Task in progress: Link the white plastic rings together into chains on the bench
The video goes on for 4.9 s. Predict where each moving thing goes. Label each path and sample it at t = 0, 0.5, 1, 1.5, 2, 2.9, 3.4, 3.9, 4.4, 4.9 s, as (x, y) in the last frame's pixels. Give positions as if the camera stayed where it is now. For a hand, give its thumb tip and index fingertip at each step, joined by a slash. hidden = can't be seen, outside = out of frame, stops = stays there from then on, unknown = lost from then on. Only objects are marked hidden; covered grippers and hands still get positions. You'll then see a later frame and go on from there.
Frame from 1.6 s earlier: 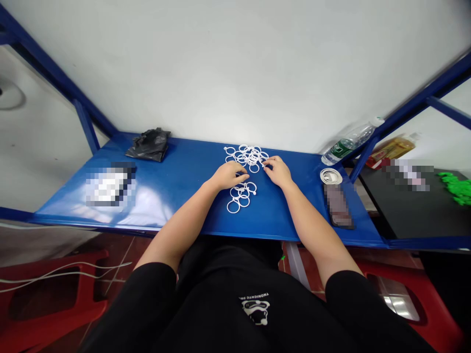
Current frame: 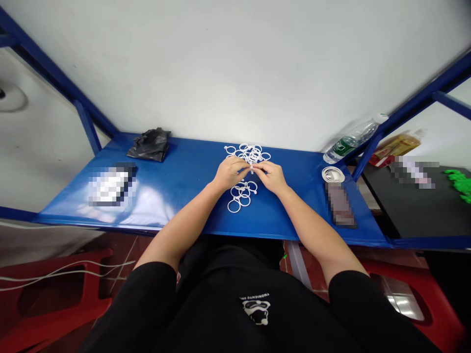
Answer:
white plastic ring: (266, 157) (266, 157) (266, 157) (266, 157) (266, 156) (252, 169) (250, 169) (251, 170) (250, 171) (253, 167)
left hand: (251, 169)/(251, 168) (250, 169)/(252, 168) (251, 168)/(251, 170) (252, 169)/(251, 168) (239, 167)/(241, 167) (251, 170)/(253, 167) (248, 170)/(249, 171) (248, 168)/(250, 169) (249, 167)/(249, 170) (246, 171)/(247, 173)
right hand: (252, 168)/(249, 168) (253, 168)/(251, 168) (253, 168)/(252, 169) (252, 167)/(251, 168) (271, 162)/(268, 154) (251, 169)/(250, 170) (250, 169)/(250, 169) (253, 167)/(248, 167) (253, 167)/(248, 167) (256, 170)/(253, 166)

